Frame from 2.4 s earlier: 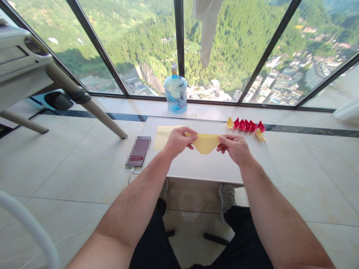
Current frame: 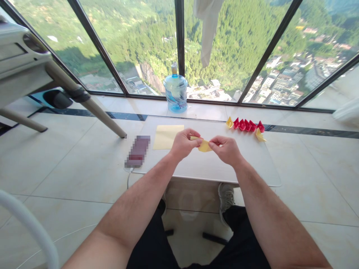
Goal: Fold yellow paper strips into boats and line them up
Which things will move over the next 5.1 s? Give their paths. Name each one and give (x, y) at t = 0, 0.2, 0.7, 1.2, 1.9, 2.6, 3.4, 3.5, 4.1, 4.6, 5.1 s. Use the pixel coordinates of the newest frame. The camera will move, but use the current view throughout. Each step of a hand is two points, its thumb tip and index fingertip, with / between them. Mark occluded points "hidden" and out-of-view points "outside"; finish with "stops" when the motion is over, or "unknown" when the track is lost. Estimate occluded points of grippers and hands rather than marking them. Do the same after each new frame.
folded yellow paper: (204, 146) (205, 147) (204, 147) (203, 148) (203, 148) (202, 151) (201, 147) (202, 148) (203, 153) (203, 154) (203, 158)
left hand: (205, 141)/(199, 137) (206, 143)/(201, 139) (204, 138)/(200, 138) (202, 134)/(199, 139) (198, 143)/(198, 145) (201, 146)/(200, 148) (200, 143)/(198, 146) (201, 143)/(198, 146) (206, 145)/(207, 144) (206, 144)/(209, 146) (206, 146)/(202, 152)

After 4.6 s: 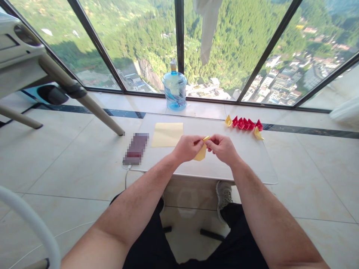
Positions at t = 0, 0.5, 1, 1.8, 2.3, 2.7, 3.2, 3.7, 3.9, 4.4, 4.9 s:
left hand: (204, 142)/(208, 144) (204, 144)/(201, 150) (203, 145)/(202, 151) (200, 151)/(203, 147) (201, 152)/(204, 148) (205, 149)/(202, 145) (204, 144)/(202, 143) (203, 142)/(202, 142) (205, 142)/(202, 143) stops
right hand: (205, 141)/(208, 145) (208, 142)/(209, 144) (210, 144)/(209, 144) (209, 146)/(206, 145) (211, 147)/(207, 145) (210, 147)/(206, 145) (203, 144)/(205, 144) (205, 143)/(205, 145) stops

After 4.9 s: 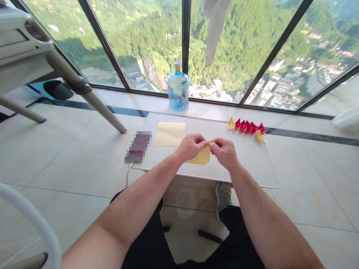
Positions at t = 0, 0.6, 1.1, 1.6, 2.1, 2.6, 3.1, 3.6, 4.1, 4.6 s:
folded yellow paper: (203, 155) (204, 154) (204, 156) (205, 158) (205, 159) (204, 158) (213, 153) (214, 148) stops
left hand: (209, 142)/(204, 146) (209, 142)/(205, 145) (211, 144)/(205, 147) (210, 144)/(205, 147) (212, 146)/(207, 149) (211, 146)/(206, 150) (213, 152)/(207, 153) (212, 149)/(206, 150) stops
right hand: (209, 143)/(210, 148) (209, 141)/(209, 144) (210, 141)/(209, 145) (209, 141)/(209, 145) (208, 142)/(210, 145) (208, 143)/(210, 147) (217, 136)/(219, 143) (223, 132)/(224, 139) (215, 136)/(216, 141) (213, 137)/(214, 144)

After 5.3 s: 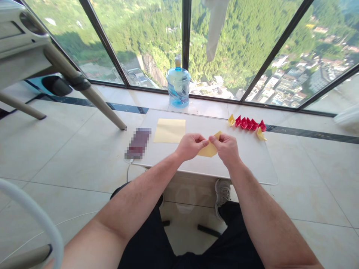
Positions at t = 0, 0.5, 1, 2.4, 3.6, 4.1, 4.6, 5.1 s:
folded yellow paper: (209, 148) (214, 146) (209, 149) (208, 141) (205, 144) (206, 143) (201, 140) (196, 136)
left hand: (210, 142)/(206, 146) (206, 146)/(204, 149) (208, 145)/(207, 146) (208, 143)/(206, 133) (205, 144)/(205, 135) (201, 139)/(205, 128) (204, 136)/(200, 131) (195, 135)/(192, 130)
right hand: (210, 137)/(214, 144) (218, 133)/(220, 138) (213, 138)/(210, 142) (210, 139)/(207, 133) (212, 142)/(204, 136) (214, 140)/(206, 132) (213, 140)/(208, 131) (206, 143)/(205, 140)

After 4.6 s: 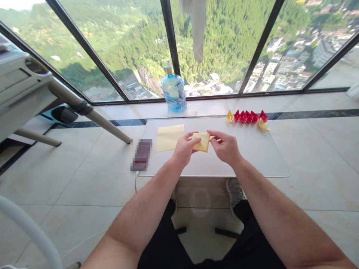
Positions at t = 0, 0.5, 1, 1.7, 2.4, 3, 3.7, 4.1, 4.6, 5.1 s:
folded yellow paper: (201, 142) (195, 139) (193, 138) (204, 142) (204, 145) (203, 146) (204, 148) stops
left hand: (202, 138)/(198, 133) (194, 138)/(191, 134) (193, 135)/(189, 133) (207, 145)/(201, 138) (206, 138)/(203, 136) (205, 139)/(203, 138) (204, 138)/(202, 139) stops
right hand: (213, 140)/(206, 132) (205, 144)/(205, 141) (201, 145)/(203, 141) (208, 135)/(210, 132) (207, 140)/(206, 139) (206, 141)/(205, 142) (206, 140)/(205, 140) (207, 140)/(204, 141) (204, 140)/(204, 138) (202, 142)/(205, 144)

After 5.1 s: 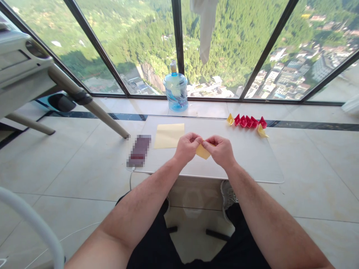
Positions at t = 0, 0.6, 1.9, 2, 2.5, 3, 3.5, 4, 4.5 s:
folded yellow paper: (203, 150) (201, 144) (204, 132) (202, 132) (203, 132) (197, 131) stops
left hand: (204, 138)/(201, 141) (198, 133)/(195, 138) (202, 139)/(197, 142) (201, 139)/(197, 142) (202, 138)/(198, 142) (197, 137)/(195, 140) stops
right hand: (202, 143)/(204, 145) (204, 139)/(205, 142) (200, 140)/(203, 141) (201, 140)/(203, 142) (206, 135)/(208, 142) (205, 139)/(206, 133) (206, 138)/(206, 136) (208, 136)/(206, 138) (207, 137)/(205, 135)

